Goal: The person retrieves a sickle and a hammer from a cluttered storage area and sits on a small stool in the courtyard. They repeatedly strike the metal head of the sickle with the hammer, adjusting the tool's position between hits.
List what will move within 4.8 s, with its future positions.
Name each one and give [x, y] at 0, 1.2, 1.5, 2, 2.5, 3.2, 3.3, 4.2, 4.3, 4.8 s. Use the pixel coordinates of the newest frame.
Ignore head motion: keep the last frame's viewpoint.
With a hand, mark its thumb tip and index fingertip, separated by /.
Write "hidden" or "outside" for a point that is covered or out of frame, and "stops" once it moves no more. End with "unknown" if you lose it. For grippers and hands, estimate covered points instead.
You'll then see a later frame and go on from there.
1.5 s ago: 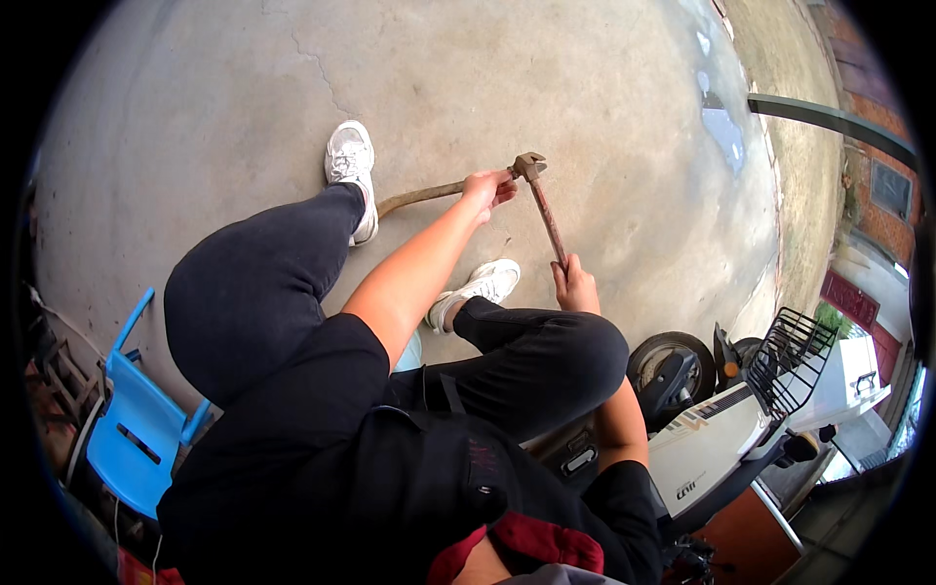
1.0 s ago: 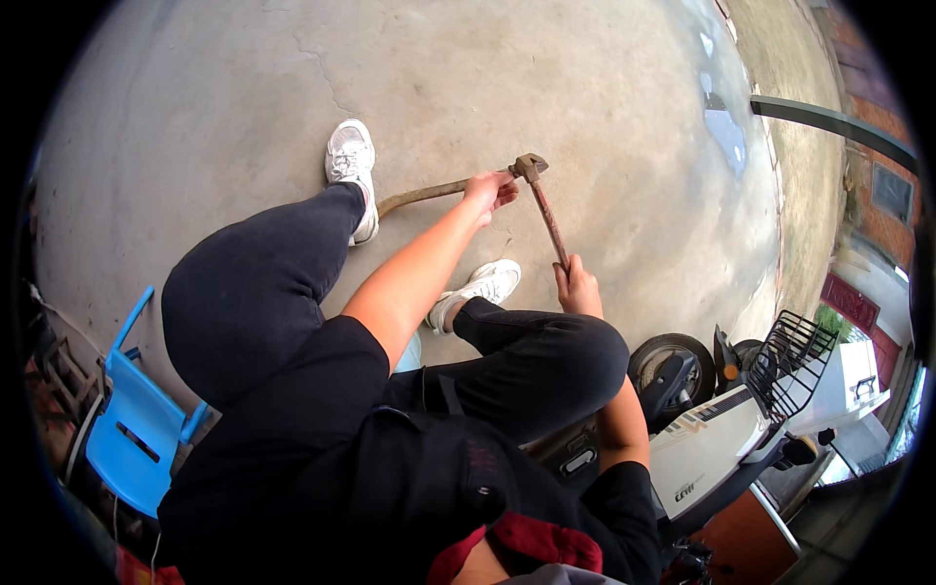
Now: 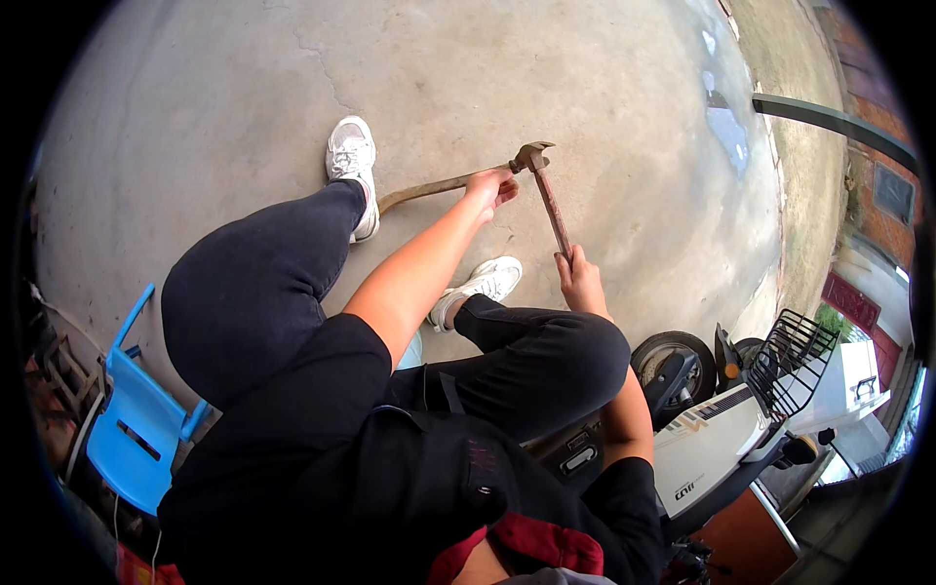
sickle with curved wooden handle: [455, 183] [460, 179] [467, 175] [484, 175] [501, 185] [474, 190] [473, 191] [472, 180] [474, 177] [455, 169]
claw hammer with reddish handle: [551, 209] [582, 245] [578, 251] [555, 252] stops
small metal nail: hidden hidden hidden hidden hidden hidden hidden [497, 175] [497, 173] [481, 161]
left hand: [510, 170]/[512, 174] [502, 162]/[507, 170] [501, 161]/[504, 170] [500, 163]/[499, 172] [508, 177]/[508, 183] [498, 190]/[492, 189] [496, 190]/[490, 190] [460, 192]/[467, 176] [460, 190]/[467, 174] [445, 180]/[452, 164]
right hand: [559, 257]/[570, 259] [570, 280]/[572, 287] [561, 280]/[569, 285] [547, 271]/[563, 269] [488, 188]/[482, 178] [495, 190]/[484, 183] [501, 190]/[491, 185] [501, 179]/[495, 186] [499, 176]/[494, 183] [482, 167]/[476, 173]

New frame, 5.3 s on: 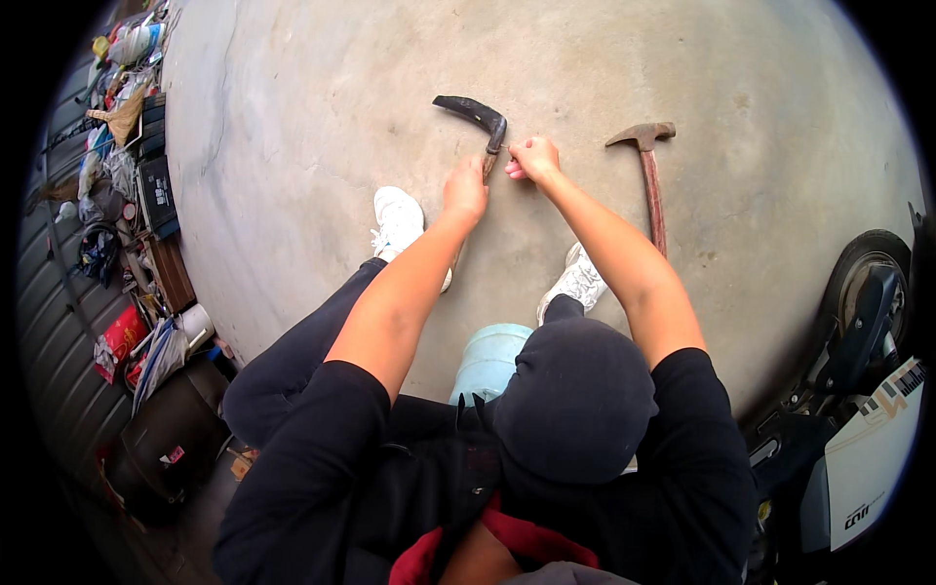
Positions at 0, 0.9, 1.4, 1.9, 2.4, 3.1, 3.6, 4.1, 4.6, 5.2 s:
sickle with curved wooden handle: [486, 171] [485, 180] [476, 189] [438, 245] [367, 411] [472, 304] [496, 283] [506, 256] [515, 233] [511, 222]
small metal nail: [507, 146] [518, 150] [532, 159] [578, 191] [431, 364] [518, 213] [532, 193] [538, 197] [543, 200] hidden
left hand: [486, 189]/[478, 167] [487, 200]/[472, 182] [485, 203]/[476, 193] [459, 244]/[456, 242] [388, 422]/[392, 412] [499, 277]/[495, 279] [512, 259]/[509, 259] [512, 253]/[511, 256] [527, 231]/[526, 234] [525, 209]/[529, 221]
right hand: [512, 147]/[511, 154] [526, 149]/[533, 143] [530, 142]/[536, 139] [609, 216]/[590, 186] [450, 377]/[448, 359] [523, 212]/[529, 209] [534, 193]/[541, 191] [534, 194]/[542, 194] [544, 192]/[550, 189] [534, 190]/[540, 189]

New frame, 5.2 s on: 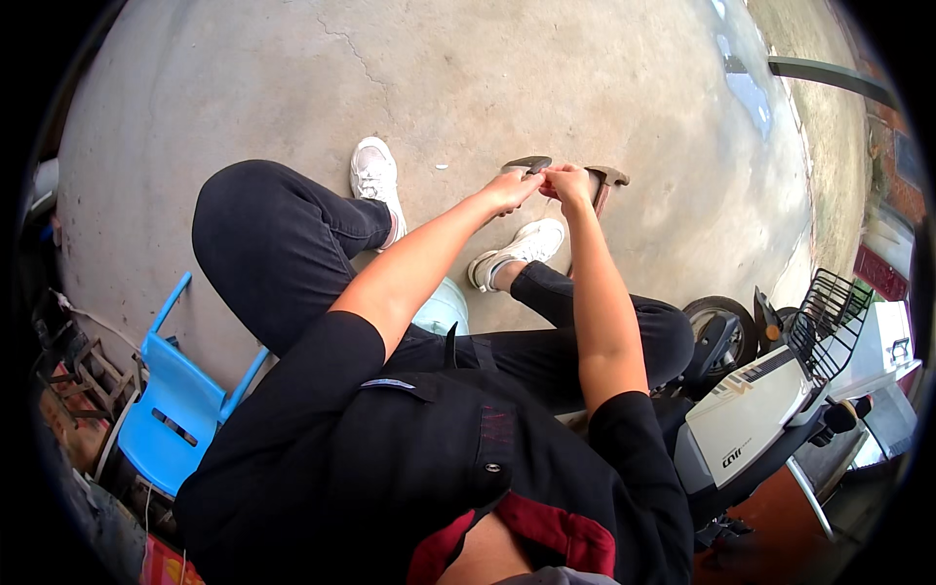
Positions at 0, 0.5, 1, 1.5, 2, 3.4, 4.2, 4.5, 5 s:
claw hammer with reddish handle: [598, 209] [598, 209] [598, 209] [598, 209] [588, 221] [570, 158] [564, 154] [570, 154] [580, 211]
right hand: [542, 170]/[546, 171] [539, 169]/[548, 171] [546, 164]/[543, 165] [645, 197]/[649, 204] [571, 242]/[588, 242] [555, 182]/[560, 184] [553, 175]/[557, 172] [561, 174]/[564, 177] [577, 251]/[580, 261]

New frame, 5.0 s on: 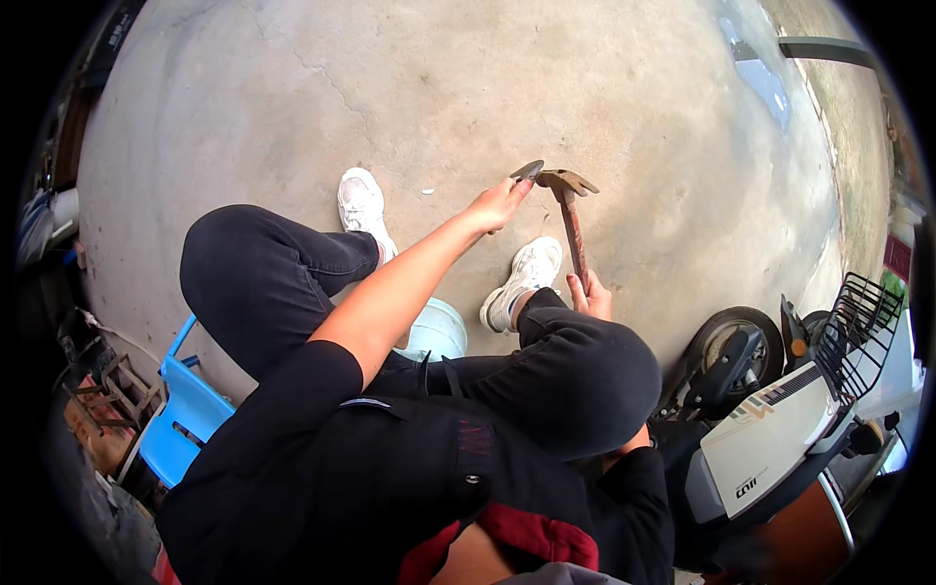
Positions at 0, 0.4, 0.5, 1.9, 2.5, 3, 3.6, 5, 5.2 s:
sickle with curved wooden handle: [490, 214] [483, 224] [482, 223] [476, 231] [478, 227] [472, 207] [467, 195] [486, 169] [493, 158]
claw hammer with reddish handle: [573, 231] [565, 229] [566, 226] [567, 229] [579, 214] [599, 217] [594, 216] [641, 205] [657, 184]
left hand: [530, 183]/[518, 197] [528, 179]/[518, 195] [529, 178]/[520, 193] [525, 174]/[521, 189] [526, 176]/[519, 191] [525, 156]/[517, 159] [515, 174]/[508, 164] [568, 150]/[551, 138] [590, 145]/[569, 132]
right hand: [571, 274]/[577, 284] [566, 270]/[575, 279] [567, 267]/[576, 274] [564, 267]/[572, 275] [571, 252]/[576, 263] [588, 243]/[601, 245] [585, 249]/[598, 243] [621, 248]/[632, 243] [638, 246]/[647, 240]

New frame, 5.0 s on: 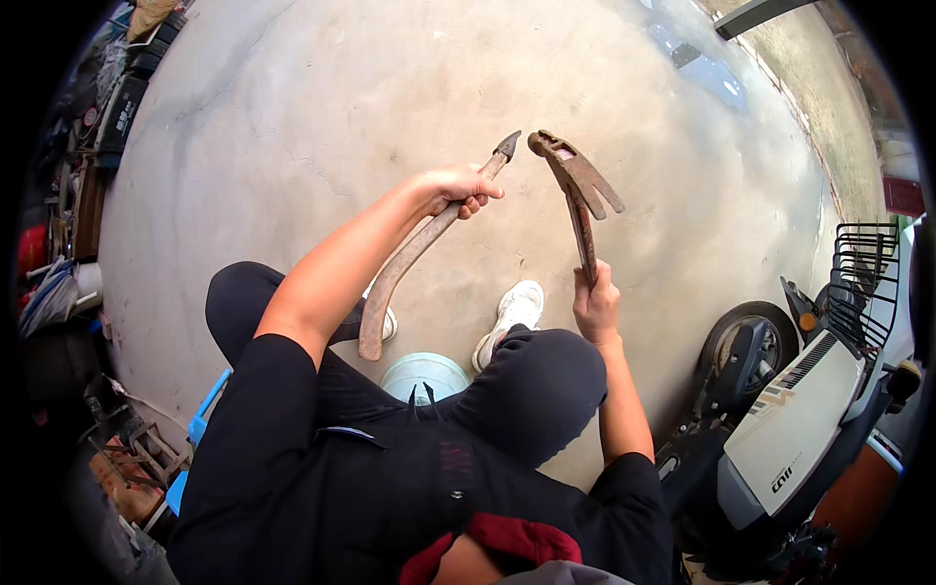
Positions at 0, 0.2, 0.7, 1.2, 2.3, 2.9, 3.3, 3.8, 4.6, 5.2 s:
sickle with curved wooden handle: [439, 224] [433, 212] [400, 225] [391, 210] [399, 221] [410, 224] [399, 221] [397, 217] [429, 126] [409, 124]
claw hammer with reddish handle: [581, 224] [583, 198] [601, 202] [641, 194] [582, 211] [561, 168] [576, 192] [603, 188] outside [509, 9]
small metal nail: hidden [497, 132] [492, 137] [465, 107] hidden hidden hidden [416, 74] [478, 44] [456, 68]
left hand: [505, 193]/[489, 186] [510, 182]/[490, 176] [494, 174]/[466, 165] [480, 143]/[450, 134] [484, 157]/[455, 153] [486, 151]/[462, 147] [480, 141]/[454, 141] [468, 137]/[450, 129] [457, 106]/[448, 111] [430, 122]/[413, 115]
right hand: [575, 269]/[584, 261] [586, 261]/[593, 254] [612, 289]/[624, 281] [621, 279]/[633, 273] [585, 283]/[599, 279] [577, 262]/[590, 259] [576, 273]/[590, 269] [576, 274]/[591, 274] [509, 80]/[527, 91] [458, 76]/[460, 93]

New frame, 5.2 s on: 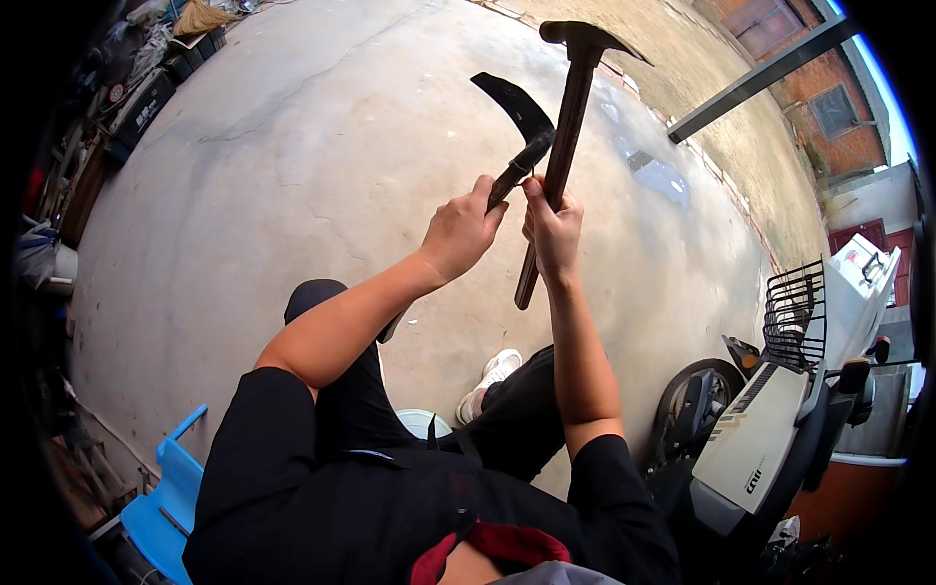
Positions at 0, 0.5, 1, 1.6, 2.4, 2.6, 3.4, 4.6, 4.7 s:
sickle with curved wooden handle: [487, 202] [494, 219] [493, 207] [506, 236] [440, 246] [420, 251] [402, 261] [408, 253] [404, 252]
claw hammer with reddish handle: [565, 146] [583, 181] [581, 166] [614, 191] [598, 210] [530, 219] [542, 234] [532, 210] [563, 206]
small metal nail: [529, 174] [537, 183] [538, 182] [548, 226] hidden hidden hidden hidden hidden
left hand: [503, 204]/[489, 197] [519, 221]/[513, 217] [519, 207]/[508, 209] [525, 245]/[512, 245] [480, 163]/[484, 182] [473, 178]/[466, 180] [467, 196]/[457, 195] [457, 184]/[447, 182] [453, 180]/[442, 178]
right hand: [532, 180]/[526, 189] [549, 185]/[548, 192] [547, 182]/[539, 190] [593, 171]/[588, 180] [578, 220]/[555, 233] [511, 265]/[519, 278] [528, 271]/[545, 282] [518, 264]/[525, 271] [529, 266]/[532, 274]

